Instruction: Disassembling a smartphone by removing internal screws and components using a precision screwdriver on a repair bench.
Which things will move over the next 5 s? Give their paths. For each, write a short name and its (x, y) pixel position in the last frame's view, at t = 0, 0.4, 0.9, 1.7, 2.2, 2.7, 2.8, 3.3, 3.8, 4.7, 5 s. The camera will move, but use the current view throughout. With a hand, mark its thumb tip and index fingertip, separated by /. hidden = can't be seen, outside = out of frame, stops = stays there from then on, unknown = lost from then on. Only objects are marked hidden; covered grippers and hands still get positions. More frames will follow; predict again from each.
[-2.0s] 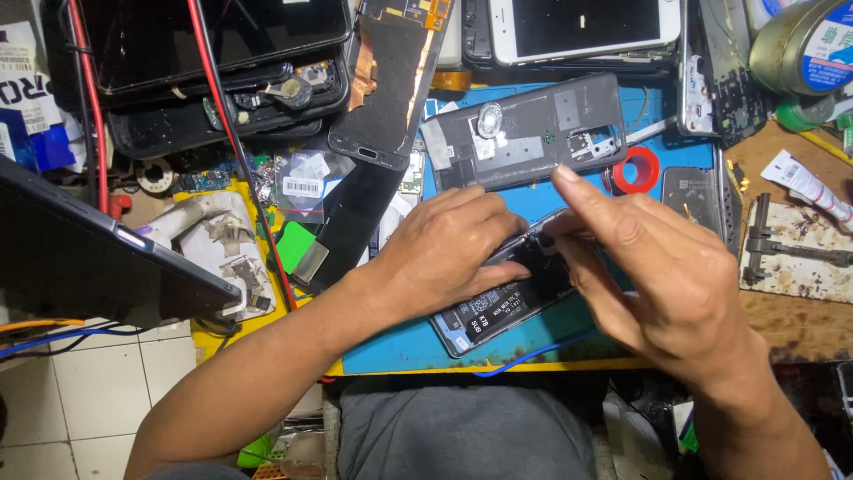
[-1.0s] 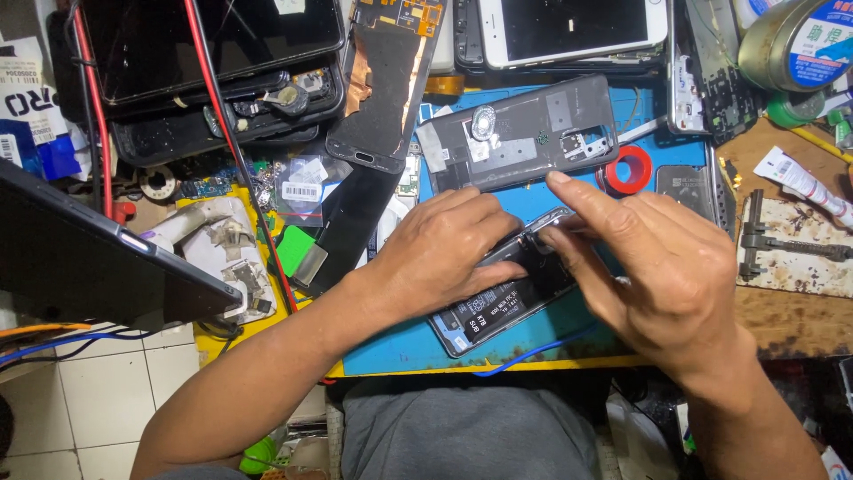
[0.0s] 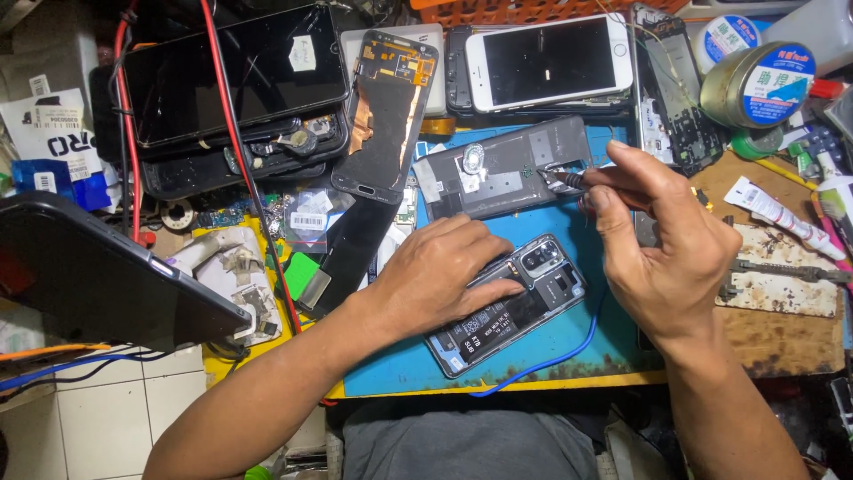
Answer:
copper precision screwdriver: (618, 191) (625, 192) (624, 191) (641, 318) (638, 324) (636, 329) (638, 329) (635, 327) (607, 331) (603, 317) (600, 317)
right hand: (602, 187)/(617, 147) (616, 184)/(634, 150) (617, 182)/(631, 154) (668, 312)/(688, 293) (657, 319)/(679, 302) (658, 333)/(687, 315) (662, 334)/(692, 316) (657, 330)/(685, 311) (614, 340)/(631, 322) (581, 329)/(584, 256) (567, 327)/(587, 248)

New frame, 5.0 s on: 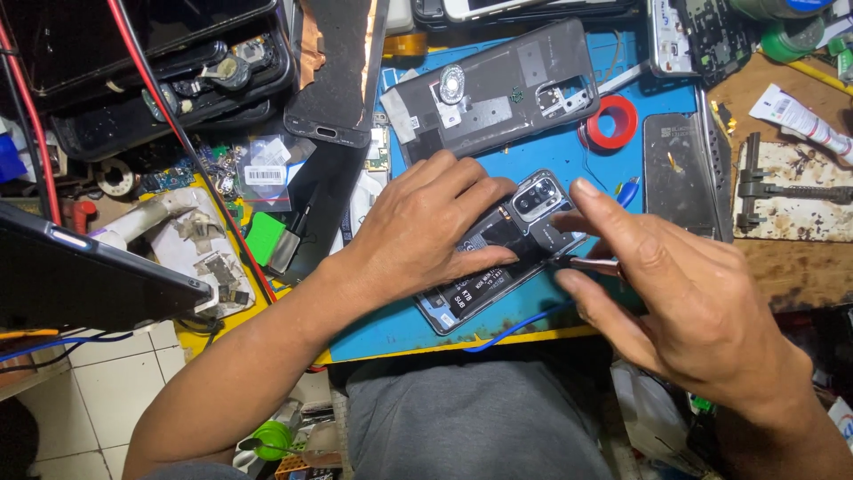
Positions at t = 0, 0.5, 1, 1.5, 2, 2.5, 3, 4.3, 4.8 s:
copper precision screwdriver: (600, 265) (577, 261) (630, 117) (606, 120) (592, 185) (603, 197) (668, 240) (652, 237) (652, 238)
left hand: (517, 257)/(508, 189) (516, 257)/(507, 191) (516, 229)/(501, 173) (505, 205)/(500, 134) (495, 191)/(491, 156) (489, 185)/(483, 183) (500, 202)/(493, 198) stops
right hand: (563, 279)/(584, 185) (569, 272)/(564, 221) (624, 122)/(650, 61) (602, 129)/(624, 71) (603, 188)/(628, 136) (621, 199)/(650, 154) (679, 232)/(711, 187) (657, 227)/(681, 192) (661, 226)/(686, 193)

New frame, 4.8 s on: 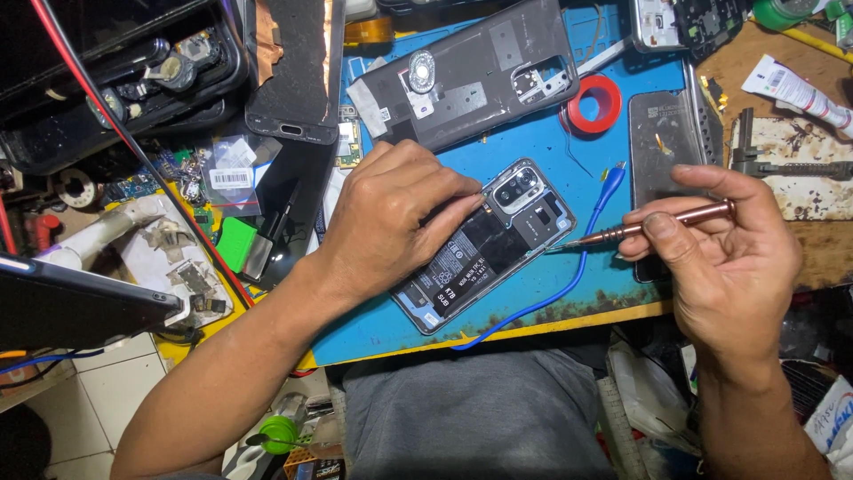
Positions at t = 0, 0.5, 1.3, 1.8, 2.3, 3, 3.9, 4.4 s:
copper precision screwdriver: (644, 227) (645, 226) (647, 230) (643, 229) (646, 232) (612, 219) (618, 232) (620, 247)
left hand: (482, 200)/(474, 196) (482, 200)/(474, 196) (483, 199)/(473, 197) (481, 200)/(472, 198) (492, 211)/(482, 205) (502, 245)/(504, 227) (500, 239)/(501, 228) (500, 238)/(503, 229)
right hand: (652, 214)/(678, 178) (652, 209)/(684, 178) (654, 214)/(692, 184) (645, 210)/(679, 180) (648, 217)/(686, 188) (621, 203)/(663, 170) (625, 219)/(682, 197) (627, 240)/(682, 223)

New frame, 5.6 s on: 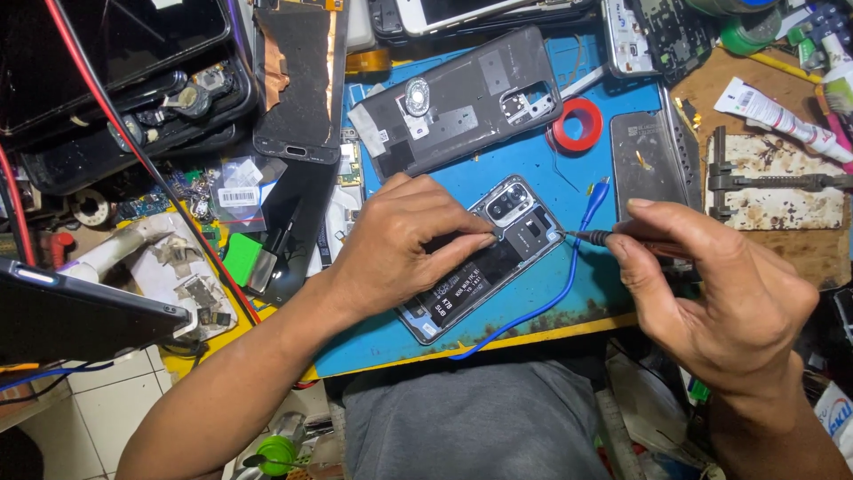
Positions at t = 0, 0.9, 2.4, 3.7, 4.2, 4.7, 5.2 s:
copper precision screwdriver: (626, 243) (625, 232) (626, 247) (622, 252) (595, 246) stops
right hand: (613, 236)/(645, 205) (572, 233)/(604, 151) (604, 234)/(647, 189) (606, 236)/(647, 199) (584, 233)/(630, 196) (579, 241)/(620, 205) (581, 238)/(623, 205)

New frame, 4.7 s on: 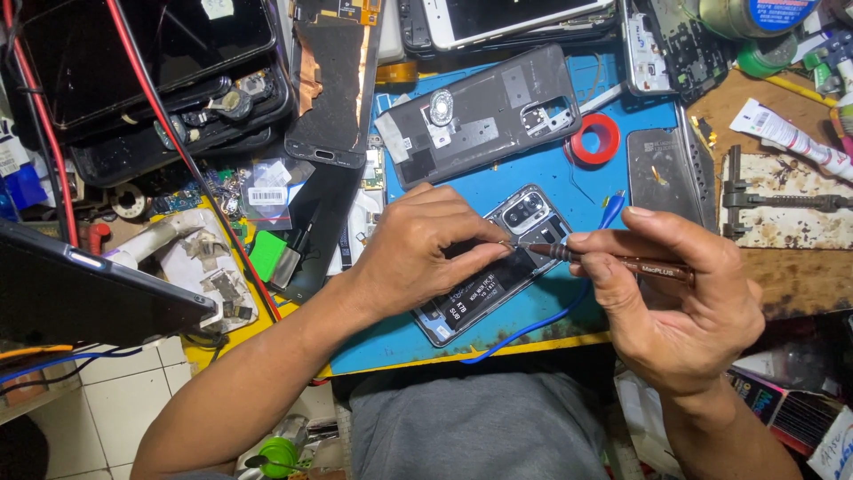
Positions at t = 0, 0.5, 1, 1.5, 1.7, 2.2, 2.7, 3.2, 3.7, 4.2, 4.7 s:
copper precision screwdriver: (610, 260) (610, 260) (605, 264) (658, 267) (650, 265) (646, 267) (646, 268) (634, 286) (643, 275) (607, 299) (620, 288)
left hand: (508, 251)/(504, 243) (507, 250)/(504, 243) (505, 247)/(502, 243) (507, 245)/(503, 241) (507, 243)/(501, 240) (508, 243)/(500, 239) (507, 244)/(500, 238) (507, 245)/(501, 239) (534, 301)/(511, 298) (535, 294)/(521, 300) (531, 308)/(512, 301)
right hand: (595, 249)/(637, 216) (597, 247)/(639, 216) (594, 254)/(638, 221) (658, 255)/(697, 224) (651, 251)/(689, 222) (645, 254)/(679, 227) (645, 255)/(678, 228) (613, 277)/(643, 246) (631, 265)/(664, 236) (611, 312)/(636, 297) (616, 289)/(647, 269)

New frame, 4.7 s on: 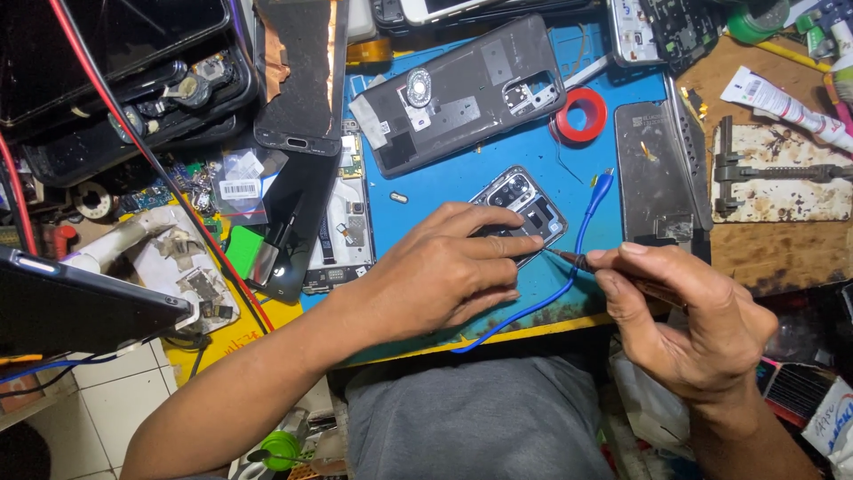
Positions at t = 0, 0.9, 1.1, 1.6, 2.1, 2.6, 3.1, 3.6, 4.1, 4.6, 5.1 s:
copper precision screwdriver: (610, 271) (577, 266) (600, 266) (597, 251) (623, 244) (606, 242) (598, 255) (492, 257) (494, 251) (501, 247) (448, 231)
opened smartphone with exposed battery: (490, 240) (490, 240) (491, 241) (471, 257) (477, 241) (464, 248) (439, 260) (441, 250) (436, 247) (435, 246) (419, 253)
left hand: (520, 295)/(501, 288) (520, 293)/(501, 287) (518, 287)/(505, 277) (411, 353)/(415, 343) (431, 321)/(435, 311) (410, 295)/(406, 288) (393, 238)/(385, 234) (412, 247)/(403, 241) (413, 249)/(401, 241) (414, 251)/(400, 242) (339, 214)/(322, 220)
right hand: (607, 272)/(638, 251) (574, 278)/(598, 255) (576, 273)/(591, 214) (564, 256)/(580, 209) (583, 259)/(601, 183) (567, 236)/(574, 190) (559, 248)/(549, 192) (479, 250)/(499, 196) (487, 243)/(512, 190) (496, 229)/(526, 181) (413, 221)/(397, 184)

